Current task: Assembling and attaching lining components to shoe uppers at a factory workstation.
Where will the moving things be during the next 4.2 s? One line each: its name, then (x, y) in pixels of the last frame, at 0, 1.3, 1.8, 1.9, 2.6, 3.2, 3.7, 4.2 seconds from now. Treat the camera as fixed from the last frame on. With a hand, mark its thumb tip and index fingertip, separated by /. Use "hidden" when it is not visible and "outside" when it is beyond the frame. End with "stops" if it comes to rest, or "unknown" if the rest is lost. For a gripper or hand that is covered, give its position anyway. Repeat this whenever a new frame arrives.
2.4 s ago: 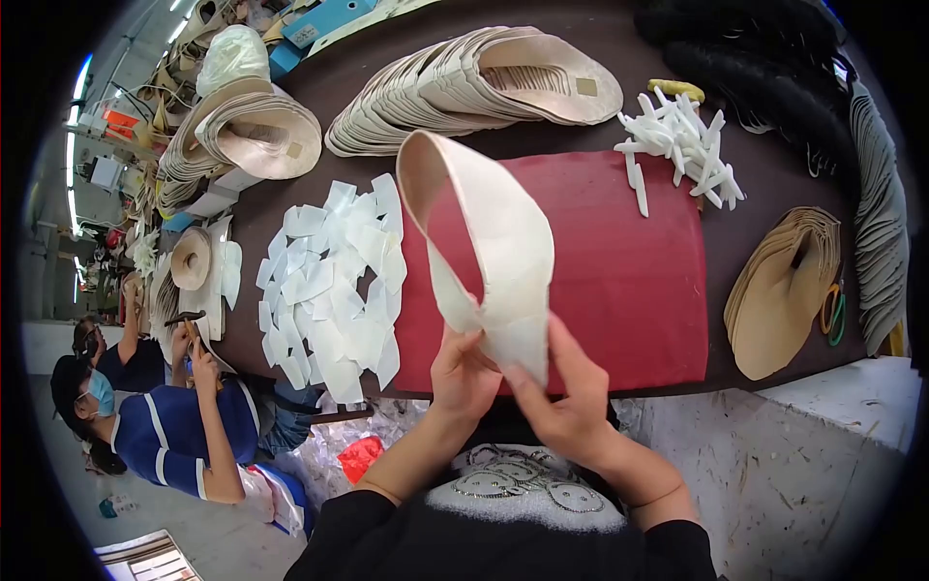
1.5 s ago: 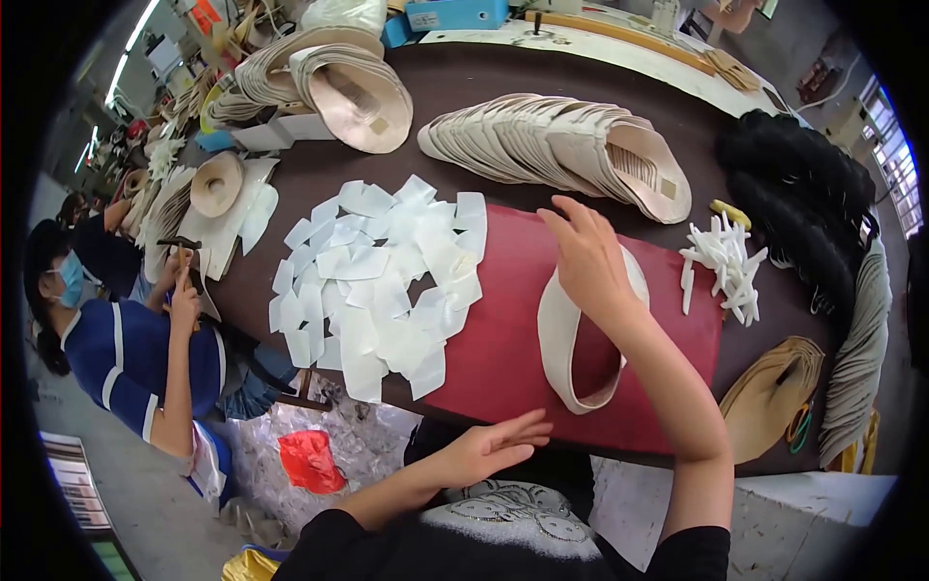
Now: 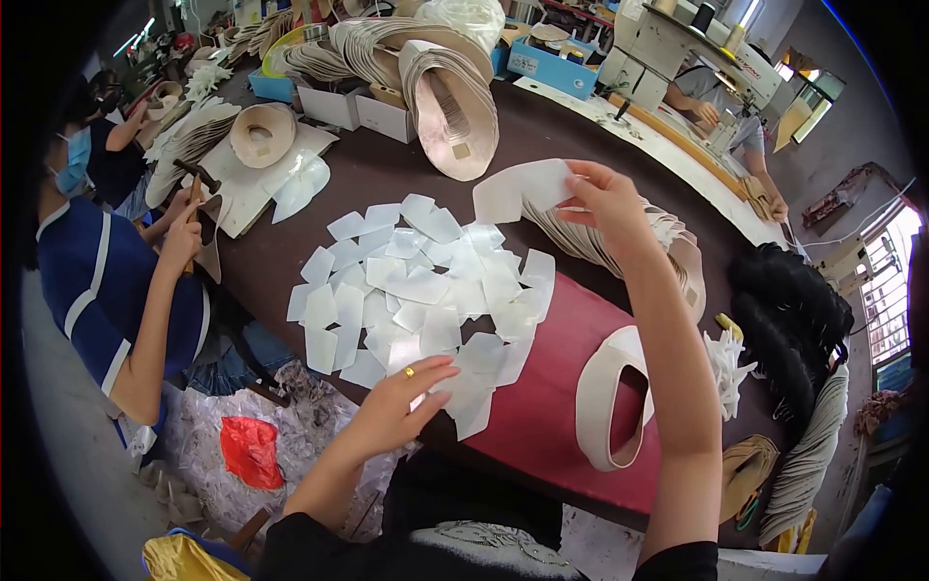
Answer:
white curved reinforcement piece: (520, 189) (483, 199) stops
white curved reinforcement piece: (534, 283) (533, 291) (546, 300) (555, 287) (522, 271) (563, 246) (524, 255) (525, 257)
white curved reinforcement piece: hidden (516, 328) (528, 339) (521, 345) (516, 363) (462, 297) (451, 303) (451, 302)
left hand: (445, 400)/(457, 375) (507, 283)/(532, 274) (525, 282)/(523, 260) (532, 278)/(527, 262) (508, 255)/(508, 254) (427, 285)/(431, 274) (412, 301)/(416, 284) (414, 307)/(415, 289)
right hand: (569, 173)/(564, 165) (545, 345)/(538, 339) (560, 366)/(556, 355) (549, 372)/(542, 363) (557, 397)/(548, 387) (613, 258)/(613, 238) (556, 271)/(558, 260) (510, 332)/(504, 321)

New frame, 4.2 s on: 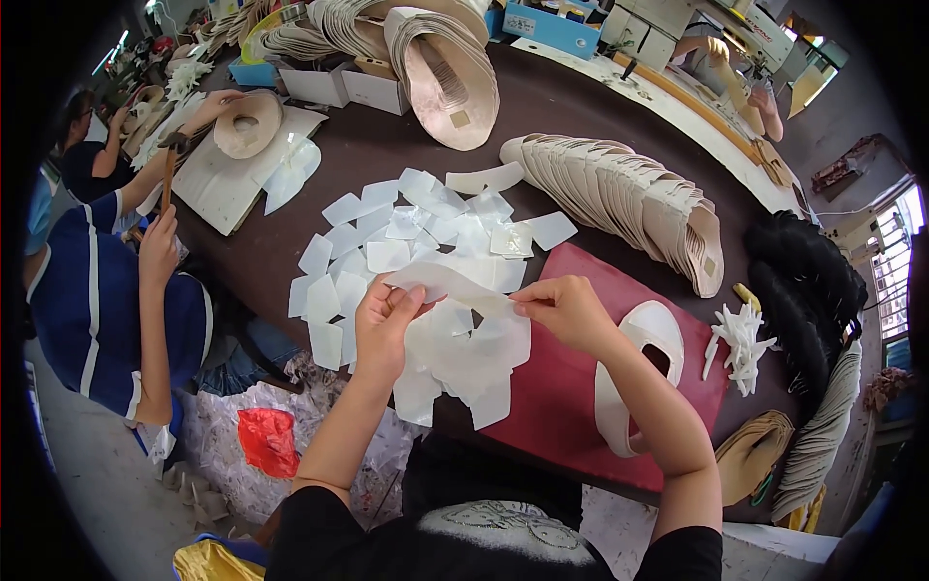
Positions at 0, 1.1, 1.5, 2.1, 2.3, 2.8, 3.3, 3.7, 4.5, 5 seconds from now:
white curved reinforcement piece: (483, 179) (483, 179) (483, 179) (483, 179) (483, 179) (483, 179) (473, 197) (474, 203) (527, 115) (486, 190)
white curved reinforcement piece: (457, 286) (531, 324) stops
white curved reinforcement piece: hidden (386, 161) (414, 157) (410, 157) (421, 161) (411, 155) stops
left hand: (418, 296)/(418, 276) (365, 154)/(371, 145) (400, 153)/(391, 135) (389, 152)/(383, 135) (397, 151)/(387, 143) (449, 246)/(450, 225) stops
right hand: (522, 314)/(515, 302) (572, 359)/(578, 340) (594, 376)/(590, 357) (588, 385)/(582, 366) (586, 377)/(580, 357) (522, 226)/(519, 215) (505, 233)/(504, 220) (502, 230)/(507, 221) (550, 130)/(551, 133) (513, 180)/(519, 179)

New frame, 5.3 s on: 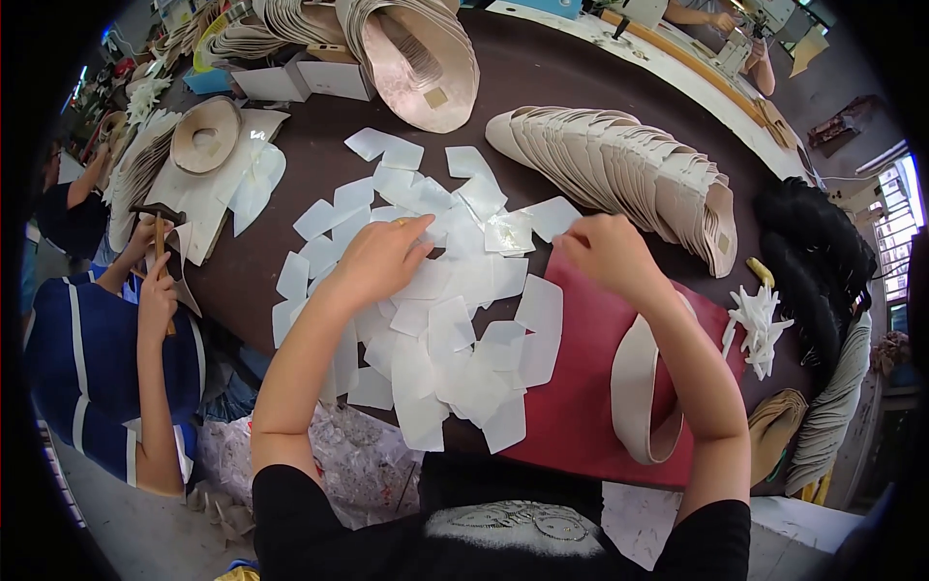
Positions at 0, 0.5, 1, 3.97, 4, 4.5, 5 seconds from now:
cream shoe upper: (642, 381) (642, 381) (642, 381) (642, 381) (642, 381) (714, 352) (709, 334)
white curved reinforcement piece: (539, 330) (534, 332) (538, 325) (608, 334) stops
white curved reinforcement piece: hidden hidden (480, 365) (659, 482) (645, 482) (773, 440) (768, 394)
left hand: (429, 261)/(437, 235) (479, 372)/(490, 337) (452, 367)/(464, 356) (579, 499)/(592, 475) (578, 497)/(591, 472) (721, 422)/(741, 380) (716, 433)/(735, 396)
right hand: (565, 242)/(580, 255) (557, 345)/(556, 342) (565, 333)/(560, 328) (668, 478)/(670, 458) (663, 476)/(663, 456) (757, 456)/(769, 441) (762, 415)/(778, 396)

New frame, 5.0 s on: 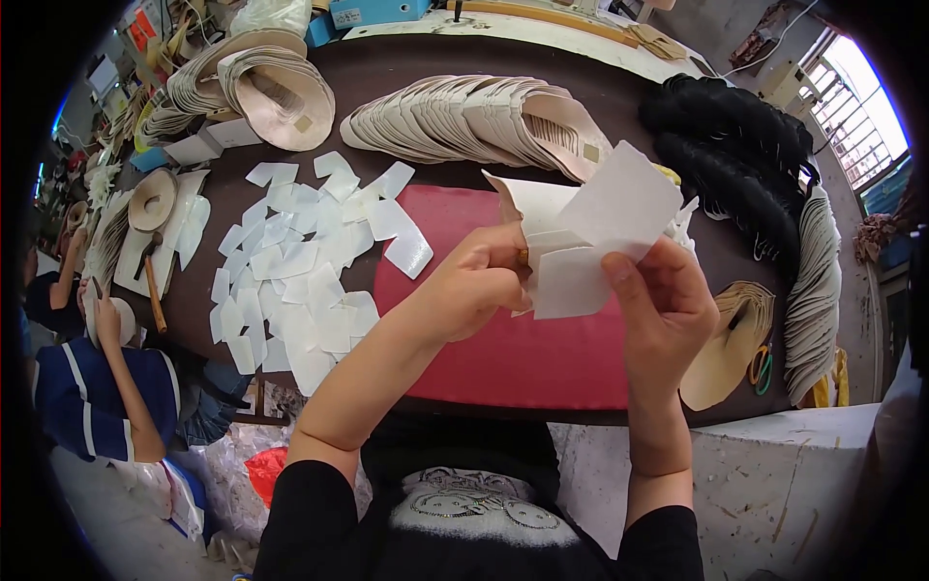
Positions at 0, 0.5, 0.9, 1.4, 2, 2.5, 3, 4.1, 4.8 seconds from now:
cream shoe upper: (540, 215) (537, 222) (531, 245) (498, 267) (484, 264) (450, 270) (495, 289) (454, 324) (489, 349)
white curved reinforcement piece: (602, 235) (596, 248) (571, 295) (500, 294) (485, 309) (462, 279) (487, 308) hidden hidden
left hand: (538, 296)/(566, 255) (570, 274)/(569, 273) (570, 305)/(555, 306) (515, 288)/(518, 292) (506, 296)/(524, 282) (428, 251)/(443, 217) (473, 297)/(490, 276) (484, 308)/(515, 286) (505, 324)/(513, 309)
right hand: (607, 264)/(622, 234) (608, 254)/(635, 215) (602, 261)/(600, 247) (596, 250)/(584, 235) (537, 307)/(535, 303) (521, 310)/(525, 290) (575, 289)/(572, 287) (557, 295)/(552, 283) (555, 320)/(545, 322)

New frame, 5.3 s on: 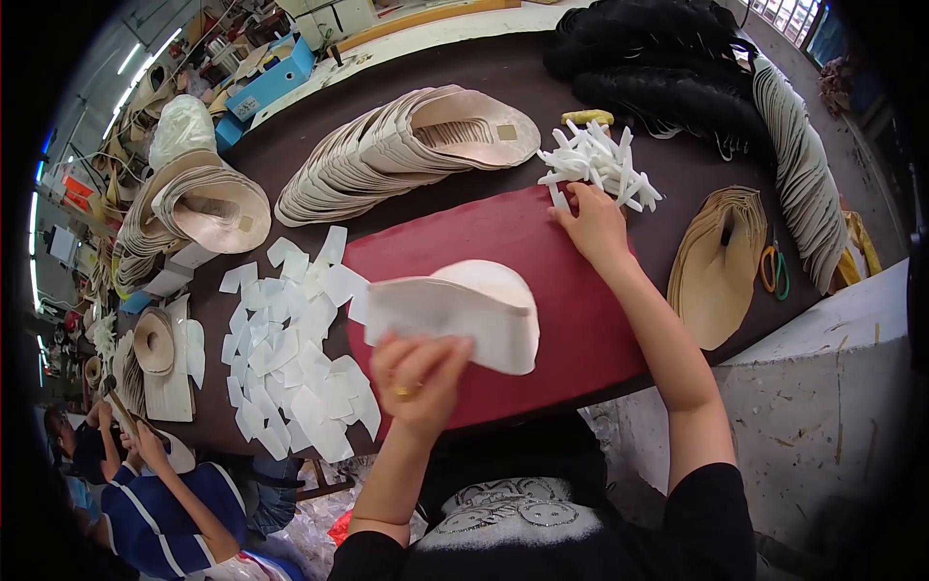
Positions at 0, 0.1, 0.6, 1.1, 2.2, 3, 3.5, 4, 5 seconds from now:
cream shoe upper: (462, 317) (476, 304) (475, 308) (475, 308) (519, 368) (515, 374) (523, 375) (508, 389) (463, 449)
white curved reinforcement piece: (453, 322) (475, 336) (471, 346) (466, 355) (517, 387) (510, 392) (510, 385) (505, 372) (426, 380)
white foam strip: hidden hidden hidden hidden (519, 369) (515, 367) (522, 362) (506, 363) (467, 401)
left hand: (448, 355)/(452, 339) (490, 374)/(505, 356) (472, 350)/(481, 316) (546, 251)/(553, 235) (484, 388)/(516, 355) (508, 389)/(513, 361) (505, 386)/(506, 360) (473, 389)/(474, 368) (451, 436)/(483, 398)
right hand: (566, 211)/(567, 199) (563, 207)/(563, 196) (588, 244)/(581, 235) (621, 265)/(615, 250) (541, 370)/(546, 353) (536, 370)/(542, 356) (544, 367)/(556, 347) (539, 368)/(543, 348) (562, 342)/(548, 333)

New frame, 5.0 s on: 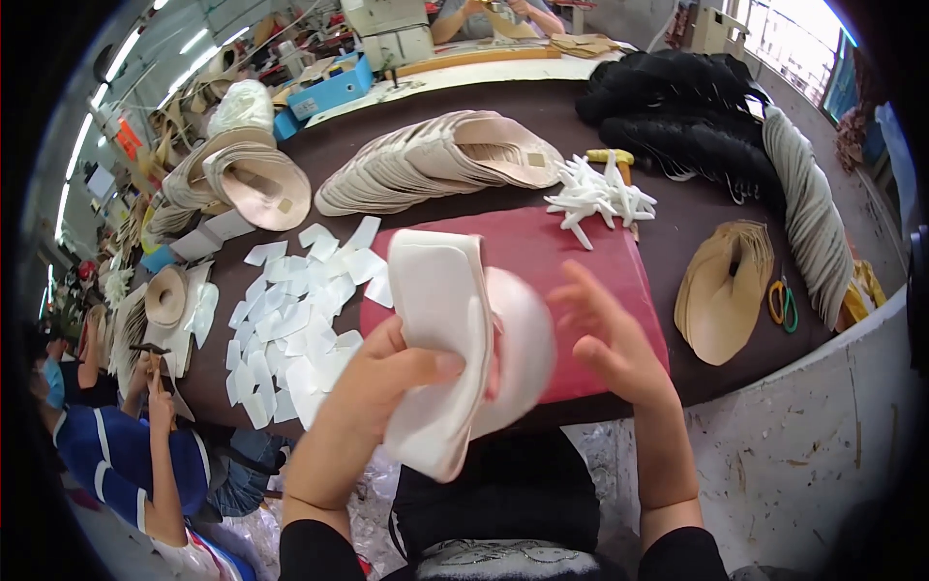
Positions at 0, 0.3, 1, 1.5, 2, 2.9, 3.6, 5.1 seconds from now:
cream shoe upper: (462, 349) (502, 335) (497, 330) (493, 335) (495, 328) (507, 372) (507, 372) (499, 325)
tan shoe lining: (724, 298) (724, 298) (724, 298) (740, 313) (708, 321) (568, 294) (517, 357) (530, 336)
stack of tan shoe linings: (723, 289) (723, 289) (723, 289) (731, 286) (699, 296) stops
left hand: (449, 361)/(489, 329) (455, 253)/(466, 230) (523, 415)/(536, 388) (503, 428)/(518, 404) (519, 429)/(529, 394) (515, 275)/(517, 260) (470, 378)/(457, 352) (546, 409)/(552, 364)
right hand: (571, 315)/(559, 310) (552, 383)/(553, 376) (734, 318)/(758, 296) (779, 258)/(784, 228) (676, 407)/(690, 359) (635, 287)/(642, 264) (554, 371)/(556, 353) (580, 309)/(574, 296)

